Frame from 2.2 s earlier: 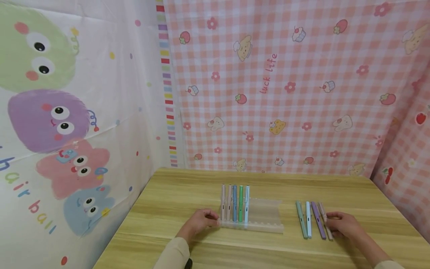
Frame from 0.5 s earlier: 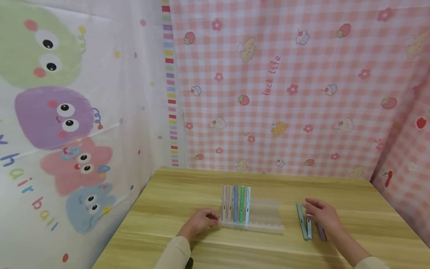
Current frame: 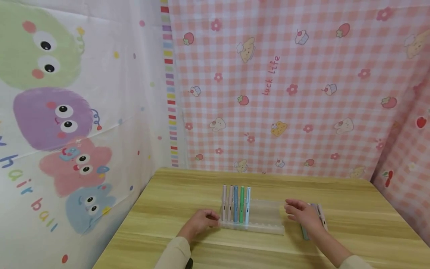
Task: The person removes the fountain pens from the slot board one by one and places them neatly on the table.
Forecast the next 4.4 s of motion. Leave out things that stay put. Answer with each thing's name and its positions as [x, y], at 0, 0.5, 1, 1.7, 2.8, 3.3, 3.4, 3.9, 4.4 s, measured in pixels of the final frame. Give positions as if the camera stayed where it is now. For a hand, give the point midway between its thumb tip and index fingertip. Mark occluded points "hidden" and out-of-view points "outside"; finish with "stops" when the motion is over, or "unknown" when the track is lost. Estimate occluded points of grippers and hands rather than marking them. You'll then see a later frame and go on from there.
light blue fountain pen: [248, 205] [248, 205] [248, 205] [248, 206] [259, 203] [276, 203] [279, 203] [295, 204] [308, 204]
right hand: [282, 199] [269, 202] [257, 204] [246, 205] [256, 198] [273, 198] [275, 198] [290, 198] [303, 199]

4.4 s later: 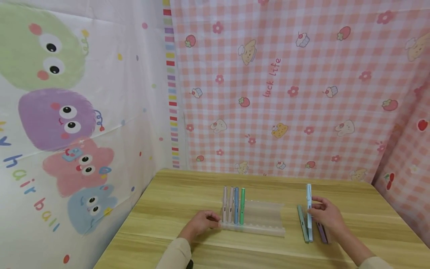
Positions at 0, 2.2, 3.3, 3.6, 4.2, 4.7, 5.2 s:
light blue fountain pen: [309, 205] [334, 225] [330, 227] stops
right hand: [304, 201] [325, 217] [324, 205] [312, 199] [283, 198] [268, 200] [252, 203]

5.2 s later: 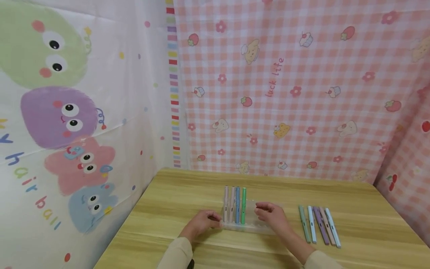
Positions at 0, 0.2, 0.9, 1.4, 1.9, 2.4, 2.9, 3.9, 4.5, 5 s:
bright green fountain pen: [243, 205] [243, 205] [244, 206] [245, 205] [255, 200] [271, 204] [281, 204] [321, 207] [338, 216] [343, 224]
right hand: [254, 203] [250, 205] [241, 206] [242, 204] [252, 197] [268, 198] [278, 199] [315, 202] [330, 211] [335, 218]

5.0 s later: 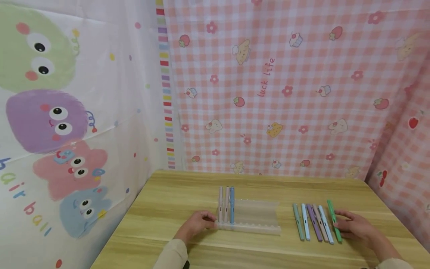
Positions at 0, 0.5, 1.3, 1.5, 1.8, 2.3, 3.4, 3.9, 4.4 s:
right hand: [327, 215] [326, 215] [325, 217] [325, 217] [326, 217] [325, 211] [281, 201] [258, 204] [243, 207]

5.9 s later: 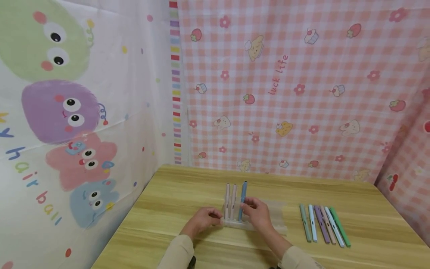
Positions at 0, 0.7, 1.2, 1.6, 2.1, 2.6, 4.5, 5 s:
darker blue fountain pen: [243, 201] [259, 199] [284, 201] [302, 200] [321, 202] [333, 207] hidden hidden
right hand: [239, 199] [256, 195] [279, 195] [296, 194] [313, 197] [325, 202] unknown

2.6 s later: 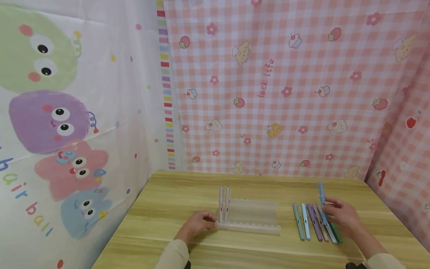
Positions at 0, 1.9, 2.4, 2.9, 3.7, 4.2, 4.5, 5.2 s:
darker blue fountain pen: [323, 204] hidden hidden hidden [338, 224] stops

